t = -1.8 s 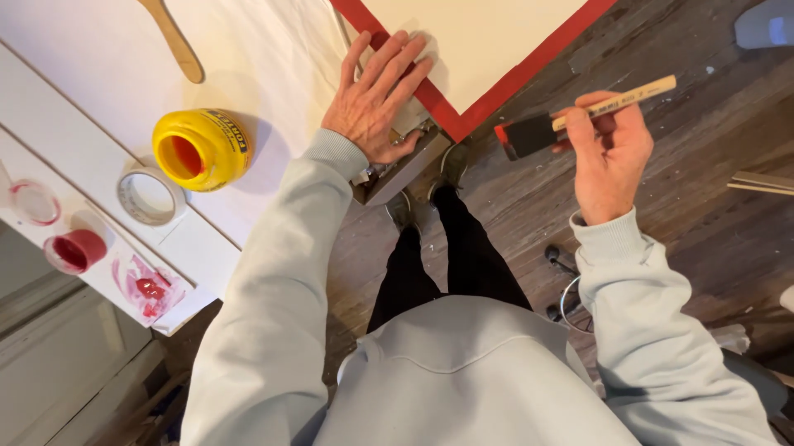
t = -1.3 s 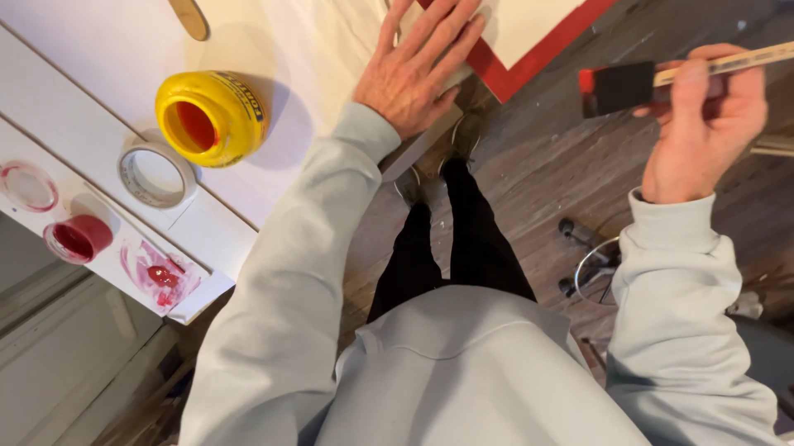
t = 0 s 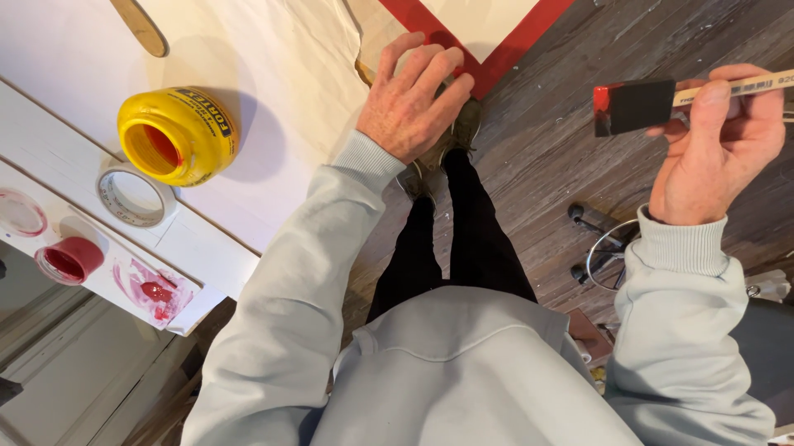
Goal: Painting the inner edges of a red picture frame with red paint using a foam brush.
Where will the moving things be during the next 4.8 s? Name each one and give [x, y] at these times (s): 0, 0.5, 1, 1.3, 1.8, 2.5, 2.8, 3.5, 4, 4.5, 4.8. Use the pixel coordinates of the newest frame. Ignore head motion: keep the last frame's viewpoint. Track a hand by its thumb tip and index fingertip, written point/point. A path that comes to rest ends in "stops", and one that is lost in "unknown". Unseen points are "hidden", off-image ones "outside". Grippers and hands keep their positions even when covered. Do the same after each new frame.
foam brush with wooden handle: [698, 95] [703, 99] [707, 103] [707, 104] [708, 106] [713, 107] [713, 108] [725, 118] [696, 113] [614, 40] [599, 41]
left hand: [463, 84]/[464, 75] [478, 98]/[468, 92] [475, 90]/[483, 74] [474, 93]/[479, 69] [473, 92]/[480, 70] [473, 91]/[480, 69] [474, 91]/[479, 74] [487, 164]/[515, 149] [444, 95]/[449, 40] [420, 91]/[410, 10] [418, 92]/[410, 11]
right hand: [709, 91]/[721, 78] [713, 95]/[726, 80] [718, 101]/[731, 85] [716, 100]/[731, 85] [717, 101]/[732, 87] [722, 103]/[736, 89] [721, 103]/[737, 89] [737, 114]/[750, 101] [685, 109]/[699, 92] [592, 43]/[610, 25] [576, 48]/[594, 28]

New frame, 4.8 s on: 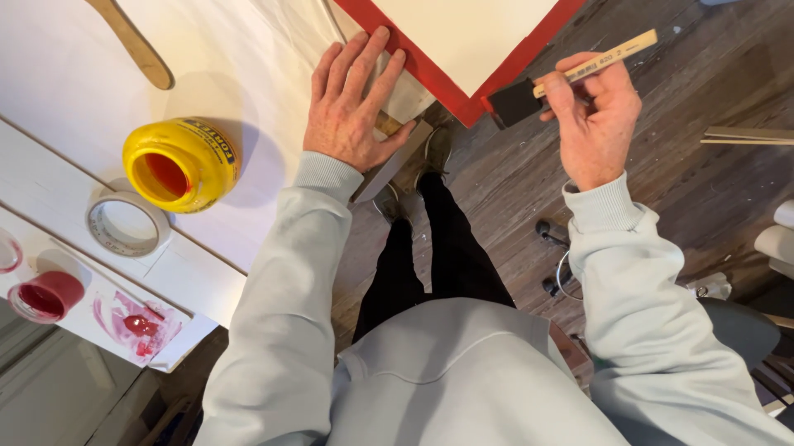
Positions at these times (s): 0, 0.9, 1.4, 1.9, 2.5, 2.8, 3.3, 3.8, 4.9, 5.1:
foam brush with wooden handle: [568, 77] [570, 69] [563, 93] [567, 92] [524, 122] [506, 138] [511, 151] [484, 173] [565, 114] [560, 102]
right hand: [549, 82]/[563, 66] [550, 75]/[568, 57] [542, 98]/[553, 79] [544, 96]/[551, 83] [511, 123]/[515, 109] [496, 137]/[499, 125] [501, 147]/[503, 134] [480, 167]/[483, 155] [540, 121]/[551, 104] [533, 110]/[544, 87]

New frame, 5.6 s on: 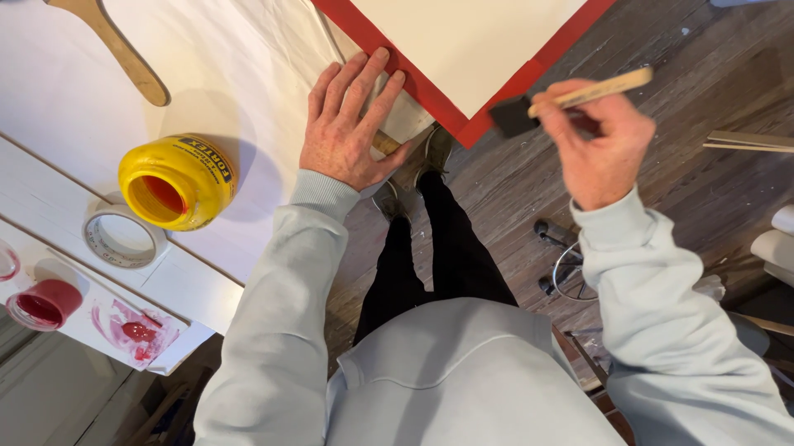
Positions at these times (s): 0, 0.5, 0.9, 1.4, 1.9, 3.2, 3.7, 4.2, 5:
foam brush with wooden handle: [567, 100] [540, 121] [557, 116] [608, 88] [634, 65] [563, 141] [651, 30] [646, 30] [590, 85]
right hand: [537, 106]/[550, 87] [514, 128]/[521, 112] [530, 123]/[538, 107] [572, 91]/[579, 78] [592, 69]/[602, 55] [563, 140]/[571, 123] [632, 33]/[644, 18] [635, 19]/[641, 31] [568, 80]/[576, 67]

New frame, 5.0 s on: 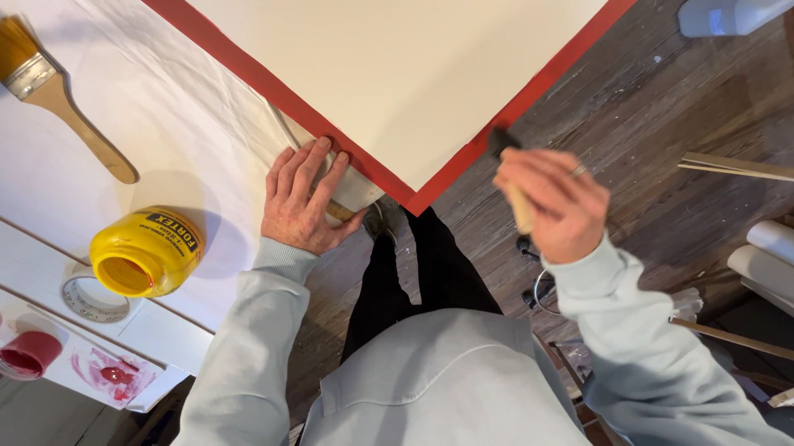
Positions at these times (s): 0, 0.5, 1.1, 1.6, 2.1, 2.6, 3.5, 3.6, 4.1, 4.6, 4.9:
foam brush with wooden handle: [512, 180] [551, 169] [534, 152] [546, 144] [566, 141] [534, 169] [438, 243] [427, 252] [655, 123] [642, 70] [731, 18]
right hand: [495, 172]/[499, 165] [516, 164]/[527, 158] [520, 155]/[527, 147] [520, 148]/[539, 138] [549, 132]/[562, 123] [517, 158]/[519, 158] [429, 238]/[426, 234] [422, 252]/[418, 243] [626, 127]/[634, 118] [616, 74]/[624, 57] [689, 16]/[708, 12]

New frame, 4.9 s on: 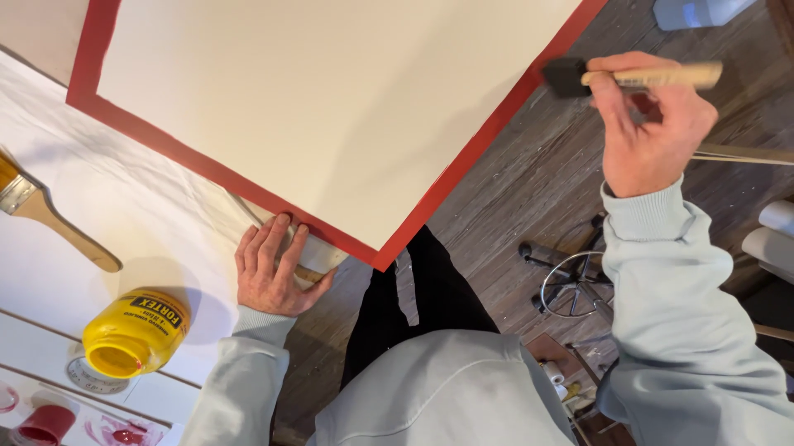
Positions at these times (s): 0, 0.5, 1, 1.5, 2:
foam brush with wooden handle: [628, 78] [555, 137] [514, 181] outside [608, 133]
right hand: [590, 76]/[605, 75] [530, 144]/[538, 137] [507, 177]/[509, 166] outside [637, 128]/[635, 103]

